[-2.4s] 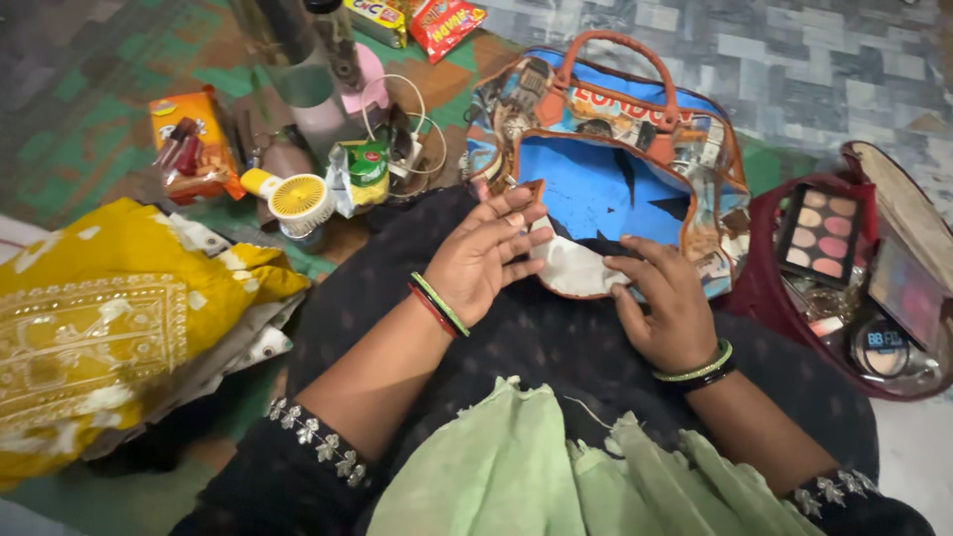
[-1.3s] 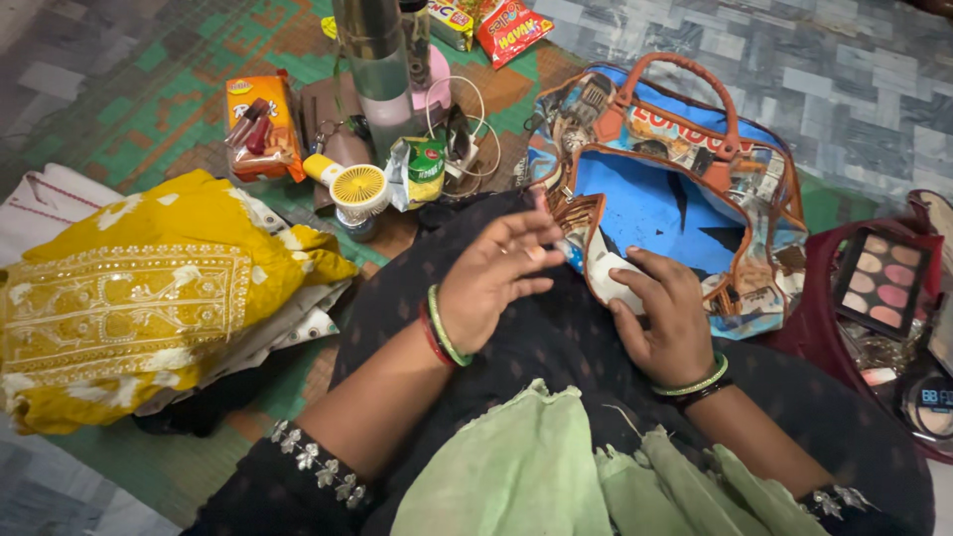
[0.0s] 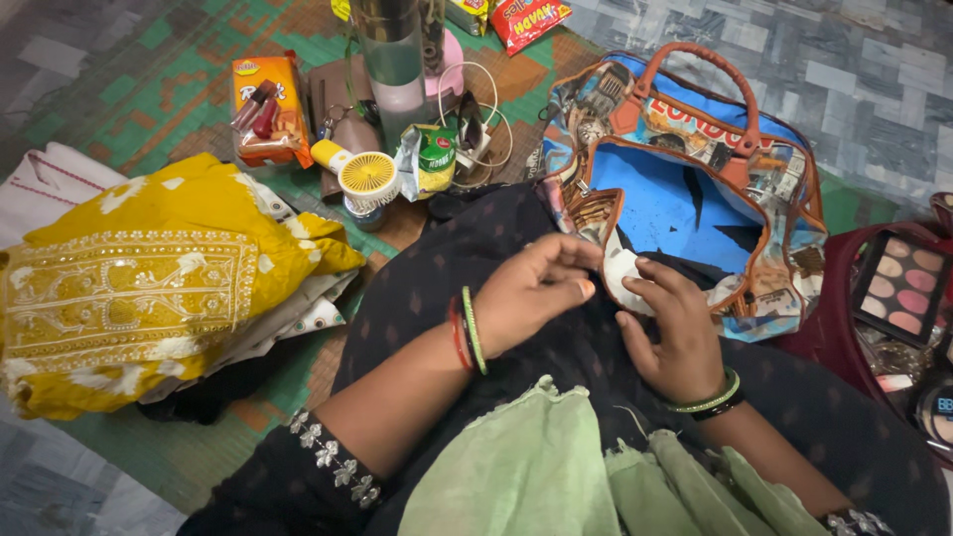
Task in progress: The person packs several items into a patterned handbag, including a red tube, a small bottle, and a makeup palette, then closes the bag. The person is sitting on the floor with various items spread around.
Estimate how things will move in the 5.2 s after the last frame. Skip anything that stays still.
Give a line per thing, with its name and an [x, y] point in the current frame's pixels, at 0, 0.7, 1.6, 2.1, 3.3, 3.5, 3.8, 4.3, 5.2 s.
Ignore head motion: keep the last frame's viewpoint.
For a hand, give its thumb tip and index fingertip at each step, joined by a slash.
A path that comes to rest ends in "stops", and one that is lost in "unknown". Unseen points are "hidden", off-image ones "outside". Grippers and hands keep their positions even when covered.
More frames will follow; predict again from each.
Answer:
red lipstick tubes: [256, 112] [256, 112] [274, 99] hidden [479, 146] [546, 178] [610, 206] [681, 224] [854, 267]
left hand: [587, 288]/[597, 257] [407, 167]/[401, 142] [295, 133]/[266, 103] [297, 122]/[280, 108] [471, 153]/[471, 166] [536, 189]/[540, 189] [599, 230]/[594, 202] [680, 272]/[669, 216] [630, 253]/[639, 215]
right hand: [622, 315]/[631, 279] [591, 287]/[598, 245] [568, 274]/[566, 242] [565, 281]/[559, 256] [587, 278]/[583, 247] [602, 271]/[598, 239] [633, 256]/[619, 222] [692, 246]/[677, 224] [851, 281]/[867, 254]

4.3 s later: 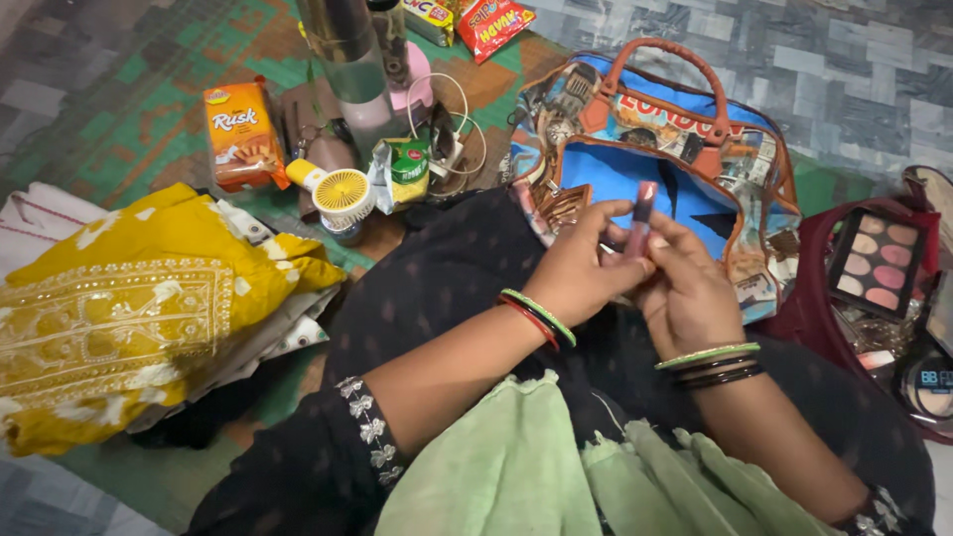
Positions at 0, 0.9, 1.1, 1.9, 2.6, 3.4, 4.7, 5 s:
red lipstick tubes: [640, 220] [829, 248] [880, 265] hidden hidden hidden hidden hidden
left hand: [646, 268]/[633, 213] [598, 251]/[608, 213] [596, 247]/[610, 215] [598, 241]/[611, 221] [596, 243]/[607, 219] [527, 202]/[526, 178] [370, 209]/[315, 176] [369, 221]/[341, 192]
right hand: [657, 240]/[643, 219] [826, 263]/[841, 235] [860, 283]/[890, 250] [864, 341]/[864, 329] [808, 281]/[811, 257] [630, 282]/[632, 255] [620, 283]/[616, 262] [619, 284]/[615, 263]

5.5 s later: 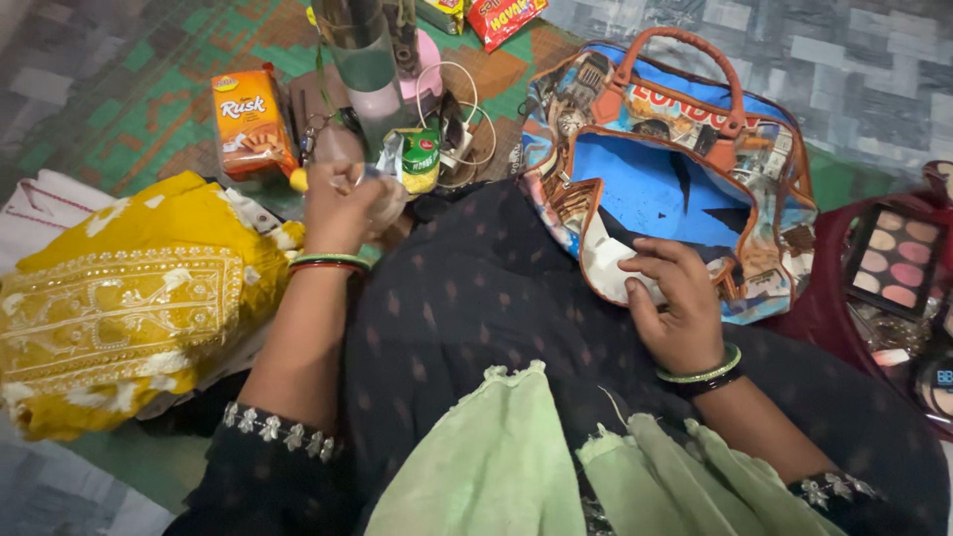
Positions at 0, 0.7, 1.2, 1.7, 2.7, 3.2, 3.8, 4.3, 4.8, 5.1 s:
small blue and silver cosmetic jar: [375, 198] [612, 230] [806, 249] outside [923, 337] [903, 355] [894, 351] [893, 349] [902, 365] [902, 365]
yellow and white mini fan: [302, 180] [341, 230] stops
left hand: [382, 183]/[351, 168] [624, 254]/[606, 194] [673, 276]/[679, 210] [625, 263]/[634, 221] [622, 272]/[632, 232] [625, 261]/[637, 228] [614, 241]/[627, 224] [606, 225]/[618, 214] [591, 218]/[601, 205] [591, 217]/[601, 203]
right hand: [633, 282]/[628, 262] [613, 298]/[658, 224] [739, 275]/[800, 220] [899, 298]/outside [894, 335]/[921, 349] [878, 351]/[912, 356] [878, 367]/[899, 364] [876, 357]/[898, 363] outside outside

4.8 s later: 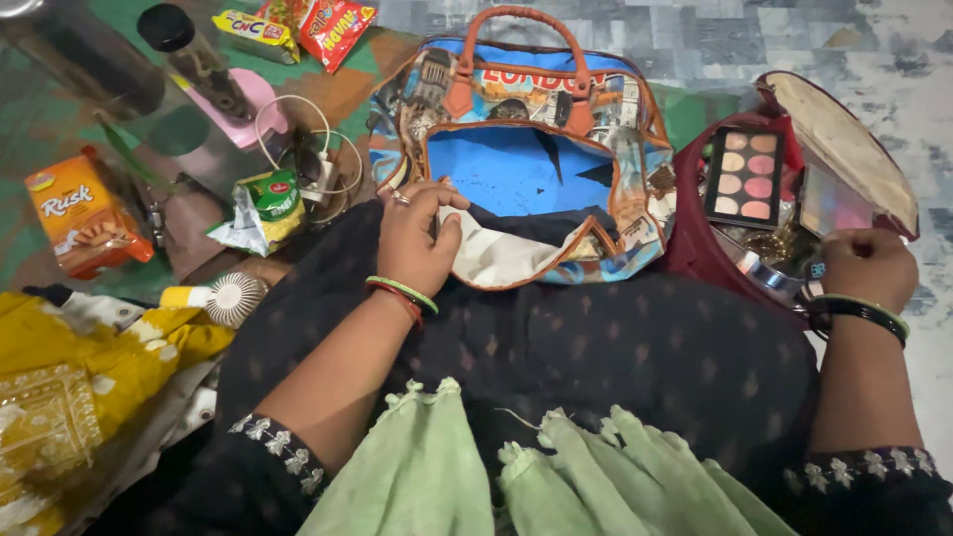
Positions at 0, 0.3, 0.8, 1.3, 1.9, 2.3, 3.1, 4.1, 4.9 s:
patterned London handbag: [521, 159] [524, 157] [527, 155] [532, 156] [531, 154] [522, 153] [507, 157] [501, 155] [503, 164]
maroon vanity case: [786, 208] [786, 208] [786, 208] [786, 208] [787, 214] [784, 217] [754, 214] [745, 224] [745, 224]
left hand: [453, 222]/[458, 208] [456, 221]/[460, 204] [455, 221]/[457, 202] [458, 221]/[460, 204] [456, 221]/[459, 205] [451, 220]/[455, 206] [448, 222]/[449, 205] [440, 193]/[438, 175] [424, 204]/[405, 170]
right hand: [838, 247]/[841, 246] [868, 250]/[867, 243] [881, 239]/[882, 231] [875, 243]/[875, 233] [891, 260]/[888, 248] [896, 267]/[891, 254] [835, 226]/[837, 217] [544, 291]/[526, 261] [558, 192]/[546, 148]

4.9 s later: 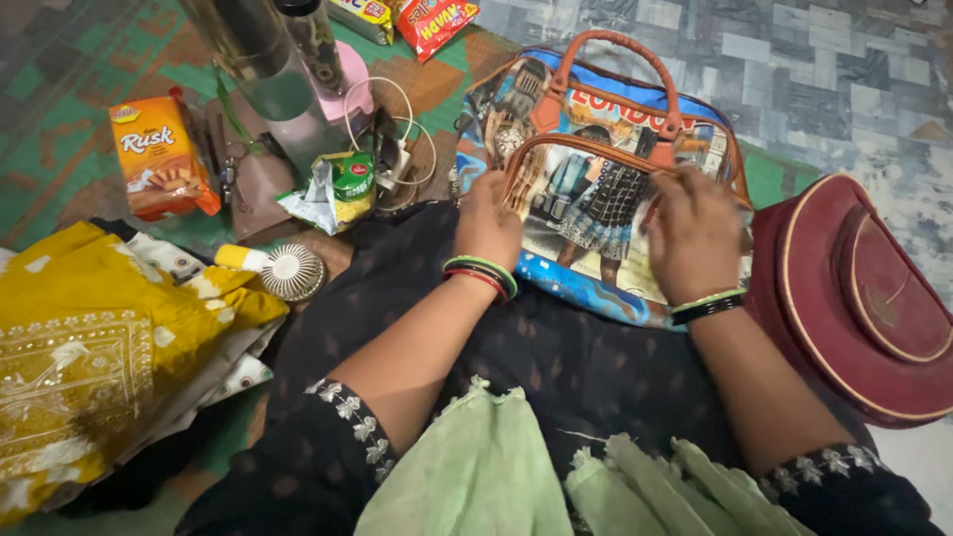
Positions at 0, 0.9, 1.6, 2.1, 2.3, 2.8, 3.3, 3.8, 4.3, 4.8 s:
patterned London handbag: [603, 186] [604, 184] [609, 184] [611, 184] [612, 186] [612, 186] [608, 185] [617, 190] stops
left hand: [508, 208]/[499, 171] [493, 190]/[484, 172] [507, 190]/[509, 180] [515, 192]/[517, 182] [517, 195]/[517, 185] [515, 193]/[516, 183] [540, 213]/[542, 179] [556, 208]/[524, 165] [553, 221]/[538, 181] [534, 202]/[532, 182]
right hand: [652, 226]/[655, 180] [510, 223]/[512, 210] [495, 209]/[491, 197] [500, 208]/[503, 199] [507, 212]/[505, 191] [503, 209]/[502, 193] [522, 185]/[523, 173] [564, 164]/[578, 163] [555, 184]/[566, 179] [557, 158]/[568, 154]

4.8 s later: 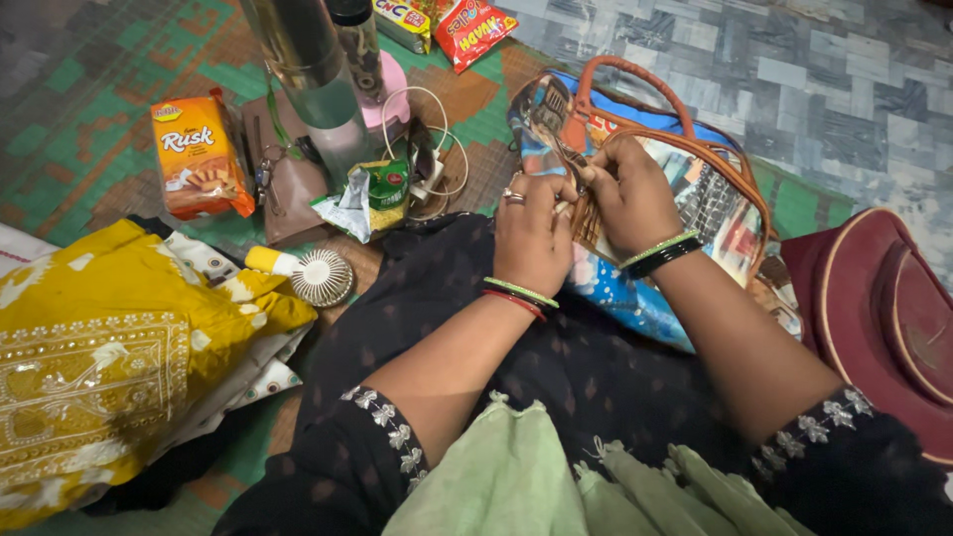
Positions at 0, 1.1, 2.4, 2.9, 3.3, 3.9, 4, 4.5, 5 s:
patterned London handbag: [652, 208] [646, 210] [649, 210] [646, 210] [647, 209] [607, 186] [606, 195] [602, 203] [599, 200]
left hand: [565, 213]/[566, 193] [592, 216]/[571, 176] [594, 228]/[577, 215] [601, 230]/[585, 221] [599, 226]/[582, 220] [513, 154]/[501, 138] [519, 162]/[508, 146] [515, 172]/[509, 144] [514, 172]/[510, 143]
right hand: [588, 170]/[600, 165] [602, 160]/[616, 155] [604, 155]/[621, 147] [671, 124]/[688, 122] [733, 187]/[731, 196] [705, 172]/[700, 177] [692, 177]/[685, 188] [659, 201]/[663, 202] [645, 184]/[640, 174]

